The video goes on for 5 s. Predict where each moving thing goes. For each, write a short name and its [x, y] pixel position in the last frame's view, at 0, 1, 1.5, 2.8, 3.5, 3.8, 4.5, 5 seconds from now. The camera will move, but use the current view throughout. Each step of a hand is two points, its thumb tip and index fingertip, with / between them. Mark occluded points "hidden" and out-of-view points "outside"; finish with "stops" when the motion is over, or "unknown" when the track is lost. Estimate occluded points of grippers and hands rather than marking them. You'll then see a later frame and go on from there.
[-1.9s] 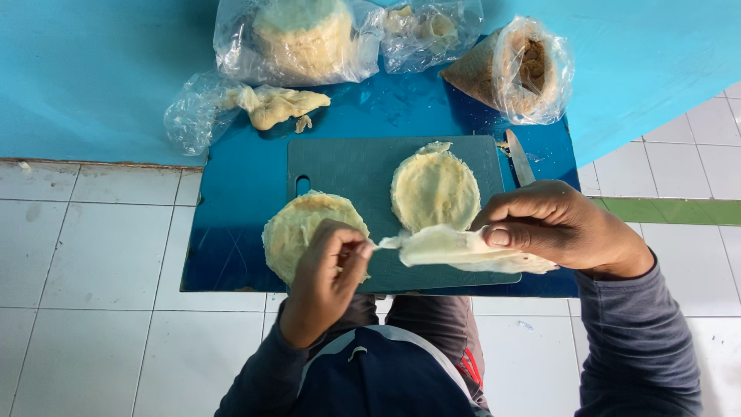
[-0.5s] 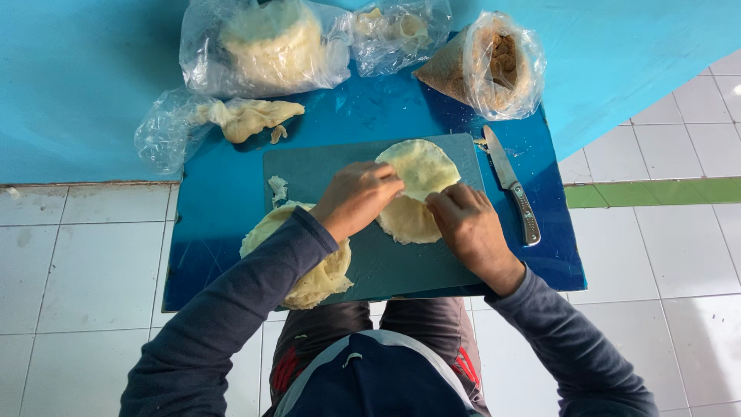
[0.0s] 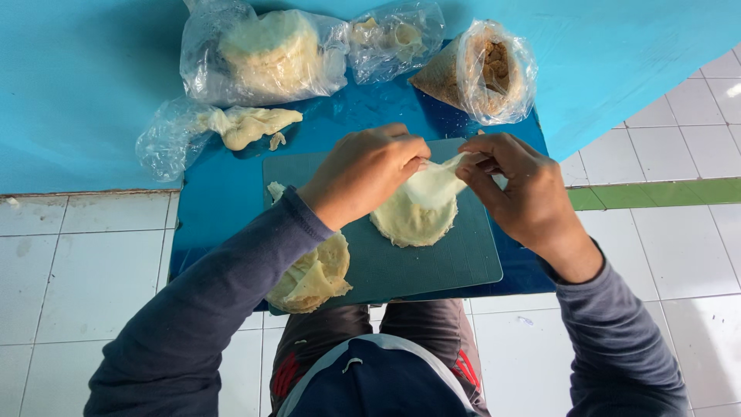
thin round pastry wrapper: [433, 183] [413, 199] [412, 204] [412, 204] [412, 204] [412, 204] [412, 204] hidden
torn thin pastry wrapper: hidden hidden [285, 268] [351, 313] [375, 298] [377, 291] [436, 186] [431, 199]
left hand: [420, 164]/[415, 160] [381, 230]/[381, 233] [284, 292]/[279, 260] [351, 298]/[349, 248] [366, 304]/[382, 249] [355, 296]/[366, 251] [406, 186]/[403, 180] [394, 230]/[394, 225]
right hand: [466, 168]/[469, 154] [434, 241]/[427, 227] [351, 298]/[344, 269] [370, 307]/[368, 286] [396, 283]/[390, 275] [411, 270]/[403, 258] [470, 201]/[465, 195] [456, 238]/[450, 224]

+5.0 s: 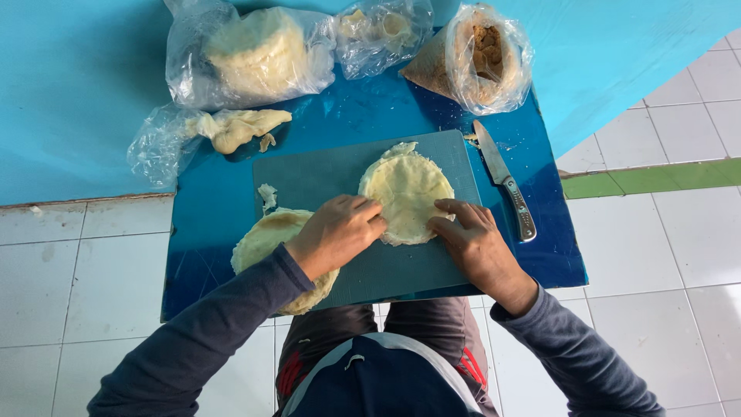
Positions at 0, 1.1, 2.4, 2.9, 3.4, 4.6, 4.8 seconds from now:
torn thin pastry wrapper: [408, 199] [370, 205] stops
left hand: [375, 232]/[375, 226] [317, 250]/[317, 205] [264, 289]/[265, 268] [279, 296]/[268, 262] [270, 297]/[251, 262] [266, 298]/[244, 271] [267, 300]/[236, 272]
right hand: [440, 238]/[432, 224] [356, 202]/[350, 186] [275, 312]/[283, 274] [297, 294]/[294, 283] [307, 279]/[304, 274] [302, 276]/[302, 270] [293, 288]/[298, 277]

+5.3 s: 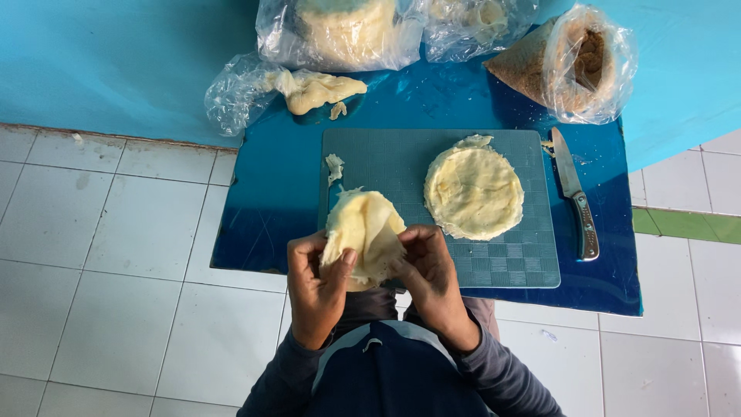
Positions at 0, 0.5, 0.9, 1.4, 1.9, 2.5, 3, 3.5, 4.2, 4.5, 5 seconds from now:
stack of round pastry wrappers: [360, 237] [368, 248] [351, 256] [344, 262] [316, 256] [312, 246] [322, 242] [340, 249] [361, 244] [364, 247] [371, 246]
thin round pastry wrapper: [382, 241] [390, 239] [401, 260] [401, 265] [432, 272] [563, 114] [476, 184] [474, 190] stops
left hand: [351, 257]/[329, 243] [357, 280]/[329, 268] [320, 273]/[305, 261] [310, 284]/[294, 266] [266, 267]/[264, 243] [264, 253]/[263, 234] [281, 246]/[278, 230] [306, 256]/[302, 238] [354, 290]/[339, 249] [361, 282]/[345, 250] [366, 279]/[354, 258]
right hand: [395, 259]/[406, 236] [396, 258]/[398, 242] [450, 245]/[437, 244] [442, 248]/[434, 248] [495, 256]/[482, 249] [545, 160]/[544, 157] [459, 223]/[457, 205] [434, 236]/[445, 204] [369, 287]/[375, 269] [387, 278]/[388, 256] [405, 255]/[402, 244]

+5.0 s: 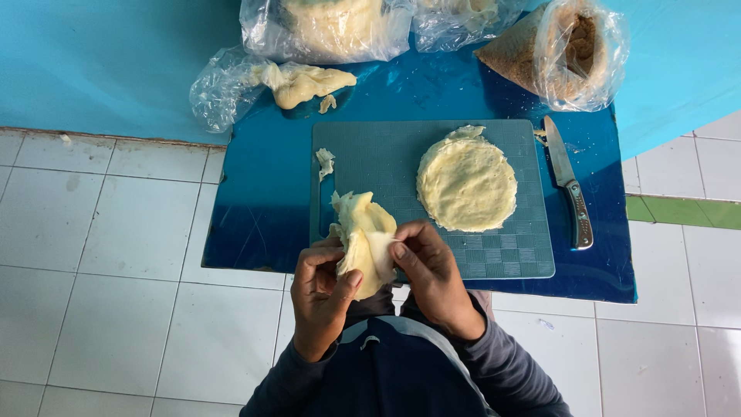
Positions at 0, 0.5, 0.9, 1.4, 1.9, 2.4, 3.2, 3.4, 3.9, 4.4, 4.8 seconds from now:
stack of round pastry wrappers: [361, 241] [362, 260] [373, 260] [361, 265] [334, 255] [315, 250] [330, 239] [351, 236] [365, 233] [374, 227] [374, 234]
thin round pastry wrapper: [381, 251] [395, 248] [397, 250] [414, 257] [433, 261] [569, 169] [470, 173] [469, 180] stops
left hand: [357, 275]/[343, 253] [341, 275]/[337, 257] [350, 283]/[348, 263] [319, 275]/[324, 257] [282, 261]/[287, 240] [261, 255]/[270, 234] [285, 240]/[289, 224] [315, 245]/[315, 223] [354, 270]/[347, 232] [376, 277]/[360, 233] [363, 268]/[355, 230]
right hand: [395, 249]/[393, 239] [414, 247]/[413, 240] [404, 265]/[399, 251] [451, 251]/[444, 247] [491, 248]/[483, 238] [585, 160]/[579, 158] [444, 213]/[445, 186] [412, 253]/[415, 220] [362, 296]/[382, 254] [395, 285]/[391, 274] [411, 258]/[403, 256]

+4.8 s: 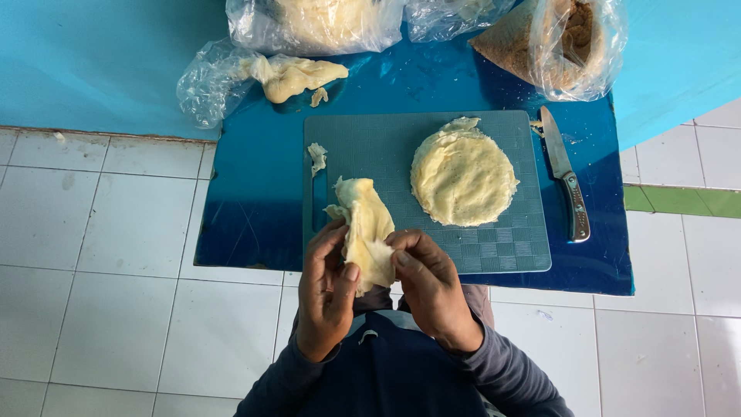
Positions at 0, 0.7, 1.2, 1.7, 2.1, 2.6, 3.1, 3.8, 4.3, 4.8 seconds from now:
stack of round pastry wrappers: [362, 232] [362, 237] [340, 245] [340, 244] [302, 239] [302, 242] [311, 235] [339, 230] [348, 229] [350, 230]
thin round pastry wrapper: [380, 256] [384, 237] [383, 233] [400, 242] [477, 254] [464, 164] [461, 175] stops
left hand: [351, 267]/[343, 227] [351, 274]/[334, 230] [325, 265]/[309, 241] [308, 258]/[301, 234] [258, 246]/[256, 219] [258, 247]/[255, 223] [277, 241]/[269, 219] [330, 268]/[323, 233] [347, 281]/[339, 248] [356, 282]/[352, 255]
right hand: [401, 255]/[393, 253] [382, 251]/[376, 238] [413, 231]/[404, 227] [436, 229]/[430, 227] [530, 220]/[517, 202] [465, 184]/[456, 167] [428, 215]/[427, 190] [345, 277]/[354, 251] [358, 279]/[357, 258] [366, 280]/[378, 251]

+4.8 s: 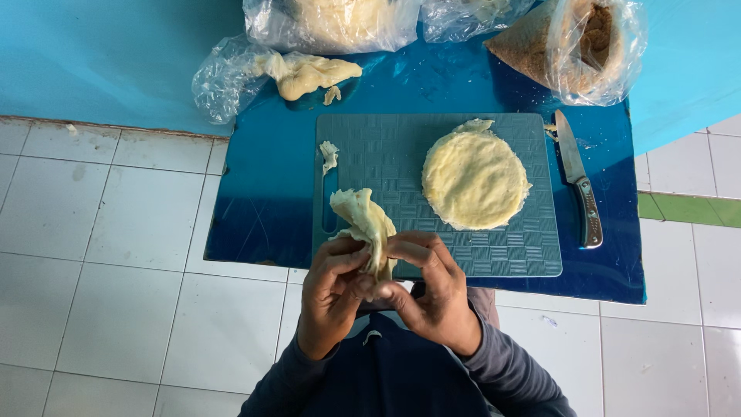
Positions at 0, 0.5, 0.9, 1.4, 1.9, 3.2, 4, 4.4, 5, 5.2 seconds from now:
stack of round pastry wrappers: [366, 229] [369, 226] [368, 230] [362, 243] [363, 244] [355, 245] [361, 231] [372, 225] [381, 235] [380, 244]
thin round pastry wrapper: hidden hidden [393, 269] [392, 259] [403, 249] [603, 148] [477, 168] [473, 174] stops
left hand: [369, 282]/[366, 254] [389, 285]/[377, 255] [384, 282]/[370, 252] [352, 276]/[343, 246] [349, 265]/[336, 250] [311, 228]/[315, 219] [308, 221]/[327, 205] [326, 240]/[355, 210] [334, 244]/[355, 224] [353, 246]/[366, 226]
right hand: [380, 280]/[395, 251] [402, 269]/[404, 266] [405, 270]/[403, 254] [403, 250]/[398, 241] [431, 229]/[419, 226] [609, 151]/[597, 144] [449, 216]/[456, 186] [360, 287]/[376, 251] [384, 267]/[393, 233] [389, 262]/[396, 220]

